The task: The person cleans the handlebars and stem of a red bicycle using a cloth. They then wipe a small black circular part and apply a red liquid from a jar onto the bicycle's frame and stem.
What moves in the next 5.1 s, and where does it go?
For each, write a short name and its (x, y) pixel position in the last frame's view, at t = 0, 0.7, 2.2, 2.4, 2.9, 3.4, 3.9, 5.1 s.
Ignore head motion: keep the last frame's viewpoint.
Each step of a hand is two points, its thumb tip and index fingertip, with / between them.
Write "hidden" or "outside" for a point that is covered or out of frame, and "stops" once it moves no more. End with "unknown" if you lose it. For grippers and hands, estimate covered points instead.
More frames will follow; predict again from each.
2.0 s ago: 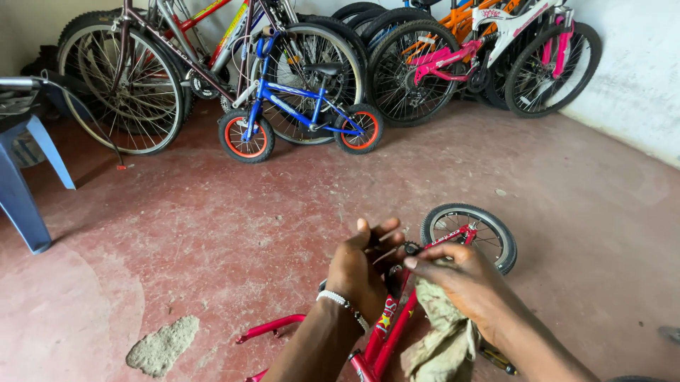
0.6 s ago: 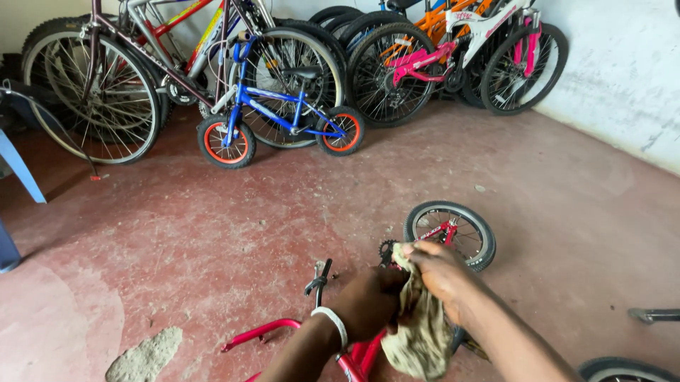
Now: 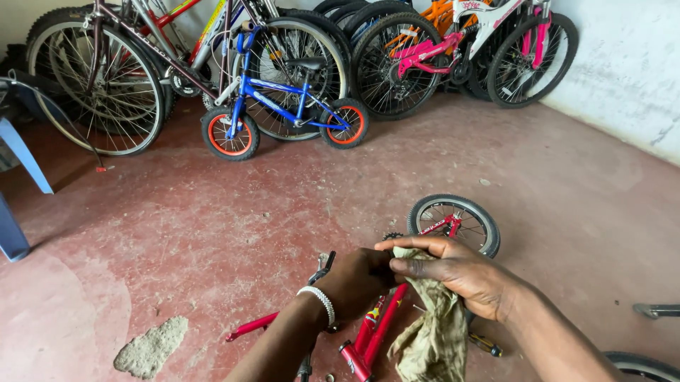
dirty beige cloth: (433, 329) (432, 321) (430, 324) (426, 319) (421, 314) (398, 259) (410, 305) (395, 287)
bunch of black headset rings: hidden hidden hidden hidden (326, 280) (348, 293) (351, 293) (359, 281)
small black bearing ring: hidden hidden hidden hidden (377, 241) (385, 252) (392, 252) (382, 239)
left hand: (399, 269)/(404, 277) (399, 272)/(404, 277) (395, 264)/(393, 269) (397, 264)/(399, 272) (369, 232)/(368, 231) (383, 248)/(369, 258) (387, 251)/(376, 259) (383, 231)/(387, 231)
right hand: (393, 267)/(374, 250) (395, 259)/(387, 245) (385, 255)/(373, 243) (385, 255)/(372, 239) (390, 244)/(383, 236) (365, 266)/(366, 262) (375, 267)/(366, 241) (402, 232)/(393, 218)

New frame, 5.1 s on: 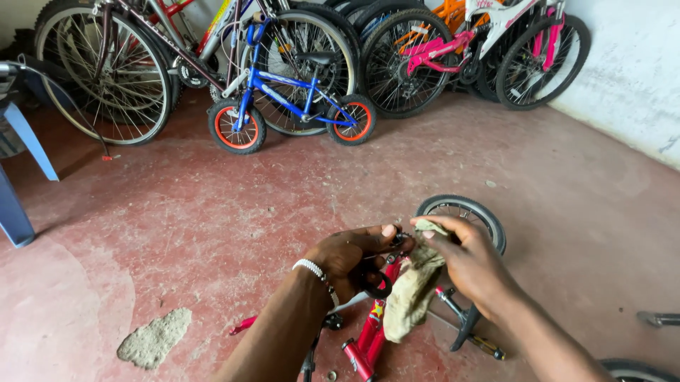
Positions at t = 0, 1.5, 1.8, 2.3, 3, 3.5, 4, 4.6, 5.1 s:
dirty beige cloth: (411, 289) (381, 305) (390, 298) (434, 279) (368, 290) (392, 289) (396, 263) (394, 324) (387, 293)
bunch of black headset rings: (375, 281) (378, 279) (377, 279) (377, 281) (367, 276) (378, 249) (381, 273) (363, 294) (375, 291)
left hand: (402, 232)/(404, 232) (395, 228)/(397, 240) (391, 225)/(395, 237) (394, 228)/(400, 236) (391, 242)/(392, 239) (391, 252)/(412, 235) (393, 225)/(400, 239) (396, 249)/(387, 264) (392, 238)/(391, 254)
right hand: (419, 234)/(411, 219) (417, 254)/(402, 291) (406, 251)/(401, 262) (445, 224)/(448, 235) (390, 255)/(373, 248) (419, 240)/(425, 240) (396, 251)/(394, 211) (385, 265)/(384, 255) (394, 247)/(392, 235)

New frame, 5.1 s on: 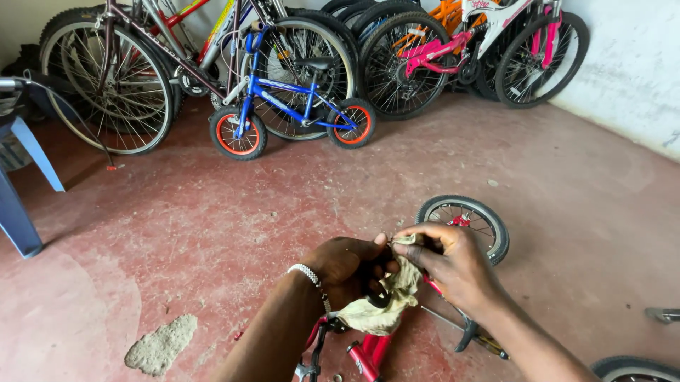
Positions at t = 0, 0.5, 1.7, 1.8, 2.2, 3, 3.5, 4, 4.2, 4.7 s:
dirty beige cloth: (389, 297) (401, 321) (398, 316) (398, 321) (409, 312) (409, 297) (424, 288) (438, 311) (446, 290) (430, 318)
bunch of black headset rings: (377, 295) (378, 303) (385, 300) (388, 295) (394, 301) (386, 285) (388, 286) (384, 281) (383, 278) (381, 270)
left hand: (393, 241)/(392, 257) (396, 248)/(399, 266) (402, 227)/(390, 268) (407, 246)/(404, 258) (415, 246)/(412, 262) (406, 235)/(402, 241) (412, 241)/(406, 243) (409, 230)/(400, 234) (416, 241)/(403, 235) (419, 253)/(416, 241)
right hand: (395, 250)/(393, 238) (394, 260)/(389, 247) (408, 231)/(417, 250) (405, 230)/(418, 224) (411, 215)/(406, 240) (403, 239)/(402, 206) (409, 225)/(413, 216) (426, 221)/(423, 237) (408, 220)/(408, 236) (408, 239)/(402, 246)

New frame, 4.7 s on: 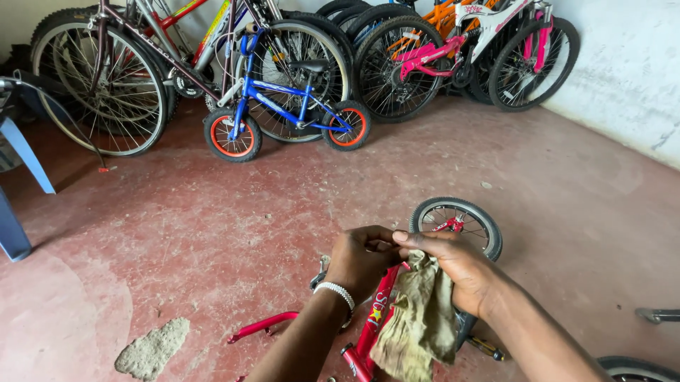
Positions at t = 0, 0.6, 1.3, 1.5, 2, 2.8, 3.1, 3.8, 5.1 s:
dirty beige cloth: (419, 318) (434, 329) (421, 330) (418, 331) (407, 330) (419, 345) (422, 347) (481, 339) (486, 351)
bunch of black headset rings: (370, 270) (367, 261) (368, 264) (371, 263) (369, 259) (372, 278) (375, 280) (437, 279) (459, 346)
left hand: (409, 254)/(406, 242) (355, 202)/(364, 214) (358, 198)/(366, 220) (359, 198)/(370, 220) (351, 199)/(362, 222) (378, 238)/(366, 251) (375, 257)/(370, 242) (436, 264)/(439, 252) (439, 339)/(446, 338)
right hand: (397, 239)/(391, 247) (368, 268)/(361, 265) (378, 281)/(365, 270) (369, 280)/(364, 270) (365, 279)/(363, 269) (371, 301)/(377, 287) (374, 306)/(373, 287) (428, 293)/(425, 283) (444, 364)/(450, 340)

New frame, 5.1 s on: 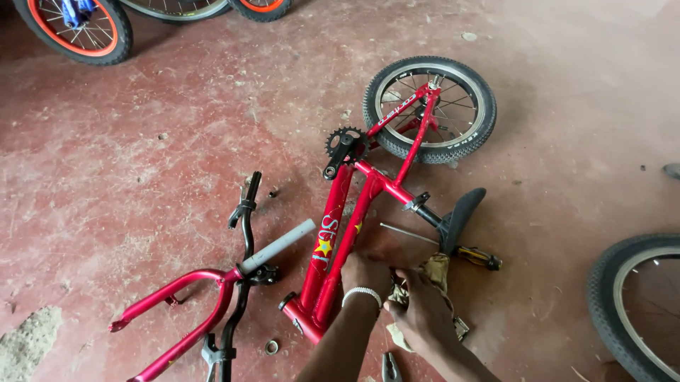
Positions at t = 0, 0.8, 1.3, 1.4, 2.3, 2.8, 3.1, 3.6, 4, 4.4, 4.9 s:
dirty beige cloth: (433, 289) (376, 304) (331, 317) stops
bunch of black headset rings: (397, 286) (349, 288) (314, 304) stops
jar of red grease: hidden hidden (428, 273) (368, 238) (331, 250) (329, 263) (334, 266) (335, 260) (328, 246) stops
red bicycle fork with silver steerer tube: (221, 281) (221, 281) (221, 281) (221, 281) (221, 281) (221, 281) (221, 281) (221, 281) (221, 281) (169, 306) (166, 304)
left hand: (379, 274)/(388, 271) (410, 310)/(401, 294) (421, 319)/(418, 313) (399, 326)/(396, 320) (264, 273)/(271, 283) (339, 236)/(354, 261) (341, 236)/(355, 265) (333, 229)/(353, 262) (266, 258)/(267, 270) (226, 287)/(222, 291) (220, 296)/(230, 298)

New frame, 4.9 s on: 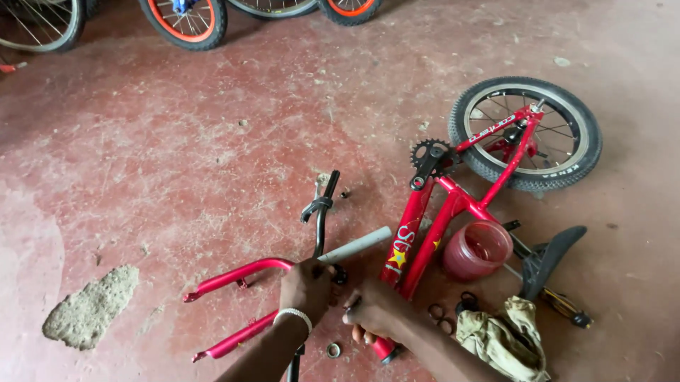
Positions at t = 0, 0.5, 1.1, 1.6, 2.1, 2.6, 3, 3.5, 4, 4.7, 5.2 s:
dirty beige cloth: (504, 340) (504, 340) (504, 340) (504, 340) (504, 340) (536, 293) (553, 233) (606, 222) (600, 254) (527, 272) (503, 292)
red bicycle fork with silver steerer tube: (292, 273) (289, 273) (292, 270) (297, 268) (291, 271) (295, 268) (286, 268) (269, 255) (275, 278) (270, 282) (302, 253)
red child's bicycle frame with rear wheel: (446, 204) (446, 204) (446, 204) (446, 204) (446, 204) (446, 204) (456, 173) (473, 169) (476, 189) (446, 191) (454, 201)
left hand: (328, 273)/(335, 277) (328, 274)/(335, 276) (326, 269)/(335, 271) (331, 271)/(332, 272) (328, 286)/(320, 266) (316, 271)/(298, 270) (314, 284)/(287, 284) (277, 270)/(286, 260) (295, 270)/(306, 264) (294, 275)/(301, 269) (313, 268)/(316, 264)
right hand: (347, 320)/(351, 325) (355, 317)/(354, 312) (362, 316)/(351, 305) (388, 329)/(382, 321) (411, 331)/(422, 317) (412, 286)/(430, 279) (456, 239)/(425, 246) (475, 232)/(449, 238) (475, 272)/(450, 280) (429, 281)/(427, 274) (407, 311)/(429, 295)

